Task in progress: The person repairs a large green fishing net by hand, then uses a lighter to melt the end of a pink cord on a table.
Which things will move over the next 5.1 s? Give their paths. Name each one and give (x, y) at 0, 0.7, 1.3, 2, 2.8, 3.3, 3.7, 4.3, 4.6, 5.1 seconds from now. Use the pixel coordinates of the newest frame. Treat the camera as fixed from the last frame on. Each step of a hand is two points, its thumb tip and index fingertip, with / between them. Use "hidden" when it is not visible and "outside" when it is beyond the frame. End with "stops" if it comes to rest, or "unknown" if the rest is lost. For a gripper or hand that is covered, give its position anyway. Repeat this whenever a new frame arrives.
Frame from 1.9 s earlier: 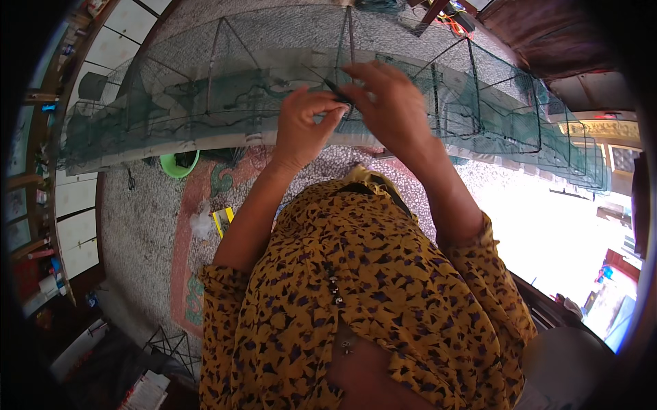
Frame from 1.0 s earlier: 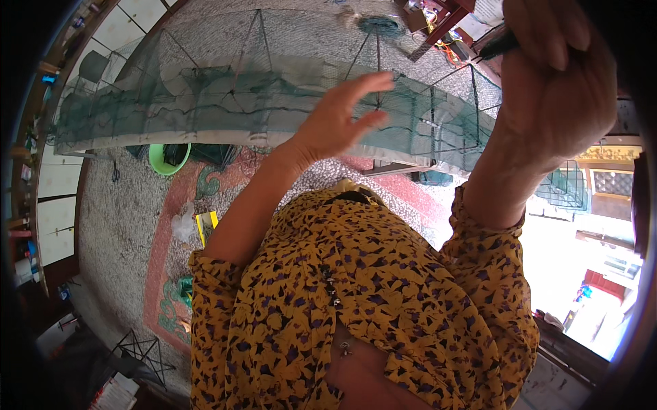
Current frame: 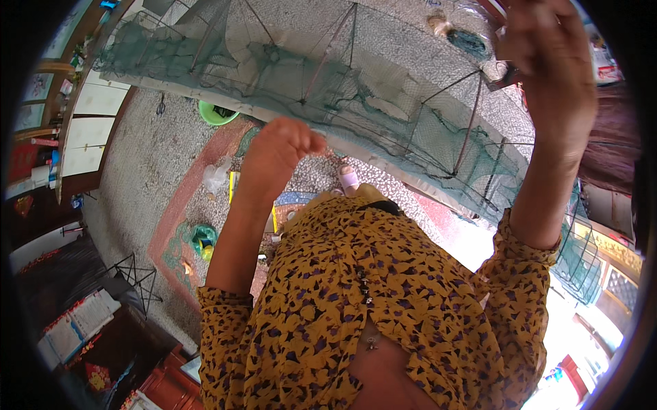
netting needle wound with dark green twine: (442, 110) (394, 141) (414, 157) (559, 177) (421, 173) (376, 125) (354, 102) (554, 166) (558, 178) (456, 102)
left hand: (291, 125)/(294, 140) (342, 151)/(349, 161) (393, 158)/(395, 160) (426, 150)/(429, 150) (389, 119)/(387, 123) (368, 107)/(362, 113) (362, 100)/(364, 106) (380, 133)/(384, 121) (381, 145)/(380, 145) (365, 97)/(367, 111)
right hand: (541, 18)/(521, 10) (394, 146)/(392, 140) (406, 167)/(405, 160) unknown

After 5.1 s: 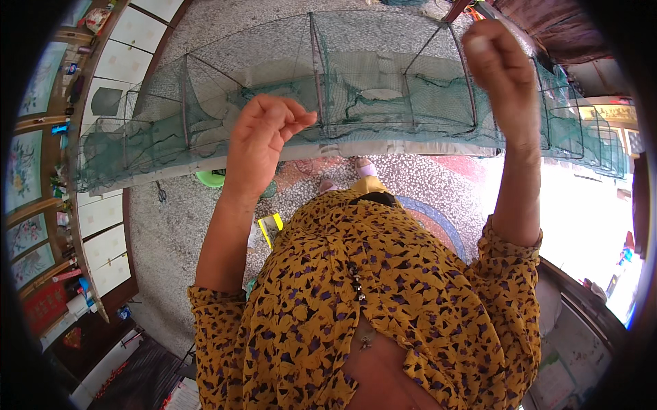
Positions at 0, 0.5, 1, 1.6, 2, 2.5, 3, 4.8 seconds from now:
netting needle wound with dark green twine: (359, 62) (326, 62) (309, 75) (345, 111) (338, 115) (403, 77) (518, 30) hidden
left hand: (281, 107)/(289, 117) (317, 104)/(306, 103) (307, 103)/(307, 90) (298, 126)/(292, 128) (297, 122)/(296, 122) (269, 118)/(271, 97) (263, 116)/(274, 127) (305, 112)/(306, 113)
right hand: (462, 40)/(453, 36) (329, 76)/(319, 74) (296, 86)/(299, 77) (338, 115)/(337, 109) (324, 122)/(325, 110) (241, 156)/(237, 156) unknown

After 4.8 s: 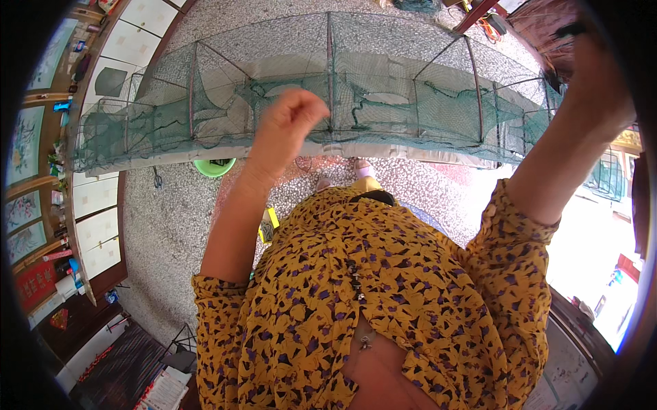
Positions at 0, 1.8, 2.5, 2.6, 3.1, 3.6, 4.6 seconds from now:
netting needle wound with dark green twine: hidden (532, 34) (355, 79) (347, 82) (297, 80) (509, 33) (319, 73)
left hand: (325, 111)/(325, 112) (313, 88)/(316, 91) (288, 76)/(292, 84) (289, 77)/(293, 85) (272, 79)/(277, 84) (320, 86)/(324, 82) (266, 63)/(274, 70)

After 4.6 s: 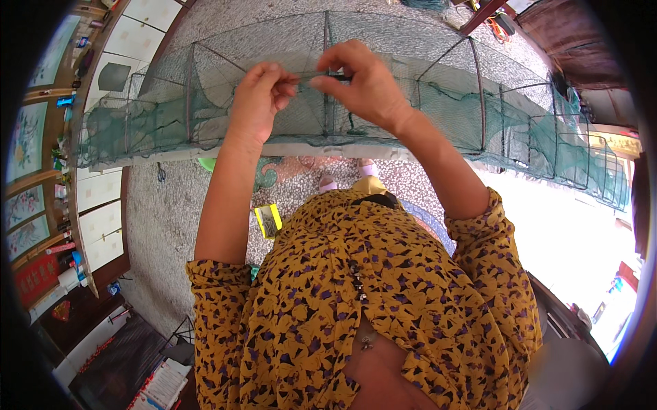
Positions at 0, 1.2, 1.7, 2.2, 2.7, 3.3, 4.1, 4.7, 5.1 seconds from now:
netting needle wound with dark green twine: (331, 77) (338, 82) (339, 96) (335, 102) (518, 58) (378, 110) (428, 78) (498, 40) (505, 34)
left hand: (275, 64)/(283, 71) (226, 70)/(237, 77) (274, 90)/(279, 99) (299, 86)/(305, 94) (338, 110)/(344, 106) (300, 97)/(305, 112) (320, 106)/(326, 95) (322, 110)/(325, 119) (290, 84)/(301, 93)
right hand: (317, 83)/(321, 70) (322, 82)/(324, 75) (325, 98)/(327, 91) (325, 103)/(331, 93) outside (368, 110)/(368, 105) (275, 115)/(278, 112) (458, 4)/(462, 6) (493, 36)/(494, 39)

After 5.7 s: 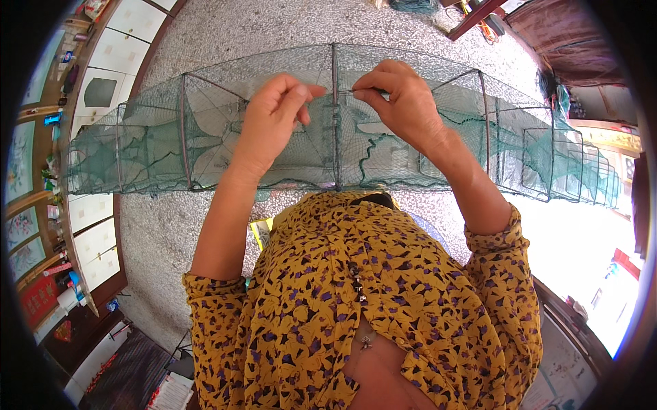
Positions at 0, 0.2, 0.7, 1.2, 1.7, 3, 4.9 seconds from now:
netting needle wound with dark green twine: (370, 91) (346, 89) (336, 59) (555, 55) (373, 83) (561, 24) outside
left hand: (303, 87)/(309, 98) (286, 83)/(294, 93) (314, 87)/(316, 92) (315, 78)/(322, 82) (293, 73)/(300, 83) (324, 77)/(331, 75) (329, 55)/(335, 55)
right hand: (363, 93)/(363, 89) (332, 92)/(337, 87) (307, 28)/(313, 25) unknown

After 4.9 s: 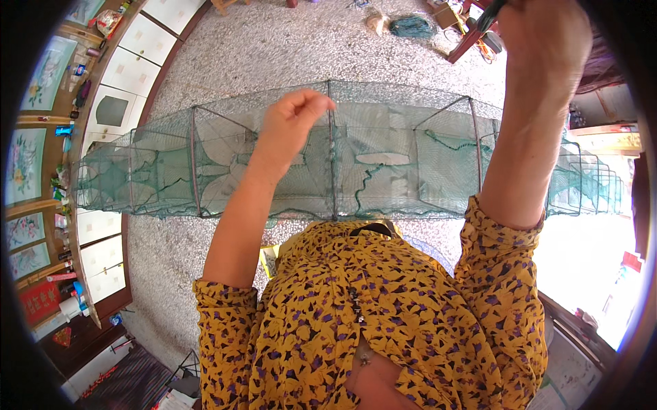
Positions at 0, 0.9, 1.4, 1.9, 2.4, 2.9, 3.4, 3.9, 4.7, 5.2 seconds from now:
netting needle wound with dark green twine: (490, 14) (364, 107) (314, 102) (430, 24) (408, 71) (366, 104) (348, 104) (319, 92) (461, 81) (387, 97)
left hand: (322, 104)/(329, 103) (305, 92)/(309, 104) (285, 94)/(292, 100) (350, 128)/(350, 108) (284, 60)/(296, 67) (313, 77)/(312, 87) (318, 94)/(316, 97) (282, 72)/(287, 77) (293, 87)/(295, 99) (290, 54)/(293, 64)

